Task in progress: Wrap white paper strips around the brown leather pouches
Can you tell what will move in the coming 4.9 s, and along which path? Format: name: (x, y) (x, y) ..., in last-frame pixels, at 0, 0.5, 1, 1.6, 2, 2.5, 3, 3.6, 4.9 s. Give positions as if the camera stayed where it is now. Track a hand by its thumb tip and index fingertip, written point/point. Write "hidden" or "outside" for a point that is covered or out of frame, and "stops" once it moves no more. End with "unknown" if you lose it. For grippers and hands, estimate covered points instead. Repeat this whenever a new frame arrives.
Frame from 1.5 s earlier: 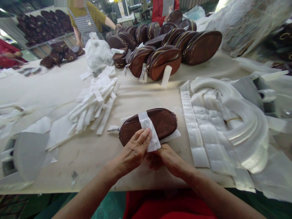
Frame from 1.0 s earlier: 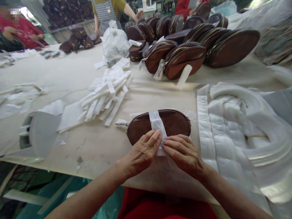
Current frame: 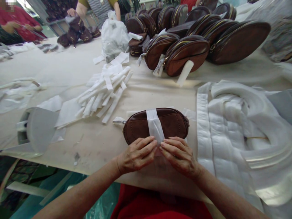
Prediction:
white paper strip: (156, 127) (155, 127) (156, 127) (155, 128) (155, 130) (155, 131) (156, 138) (157, 140) (151, 119)
left hand: (152, 154)/(155, 152) (151, 157)/(156, 153) (155, 154)/(160, 150) (159, 145)/(161, 142) (159, 147)/(160, 142) (159, 147)/(160, 143) (159, 148)/(160, 143) (156, 148)/(159, 143) (158, 135)/(158, 130)
right hand: (165, 152)/(160, 152) (165, 152)/(160, 152) (164, 152)/(160, 152) (171, 157)/(161, 153) (173, 189)/(159, 184) (174, 189)/(159, 182) (173, 204)/(162, 196) unknown

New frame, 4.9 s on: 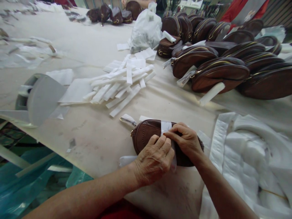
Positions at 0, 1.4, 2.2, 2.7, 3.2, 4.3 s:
brown leather pouch: (165, 142) (164, 144) (172, 149) (170, 147) (164, 144) (162, 141)
white paper strip: (167, 133) (172, 142) (181, 149) (179, 147) (168, 140) (165, 133)
piece of clear tape: hidden hidden outside outside hidden (165, 124)
left hand: (172, 154)/(172, 148) (169, 151)/(171, 142) (172, 153)/(181, 143) (173, 153)/(177, 142) (169, 153)/(172, 141) (169, 154)/(172, 141)
right hand: (166, 132)/(168, 137) outside outside outside (249, 206)/(241, 194) (165, 128)/(165, 122)

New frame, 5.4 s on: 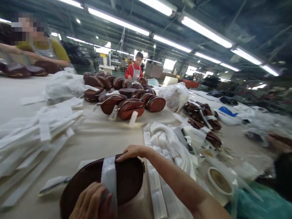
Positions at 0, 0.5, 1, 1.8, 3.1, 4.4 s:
brown leather pouch: (104, 186) (178, 131) (217, 106) hidden hidden hidden
white paper strip: (109, 181) (174, 128) (216, 104) hidden hidden hidden
brown leather pouch: (131, 109) (131, 109) (131, 109) (129, 110) (113, 186) (126, 178)
right hand: (117, 163)/(123, 163) (188, 128)/(188, 130) (175, 122)/(175, 123) (132, 107)/(128, 107) (104, 189)/(100, 195) (129, 176)/(134, 161)

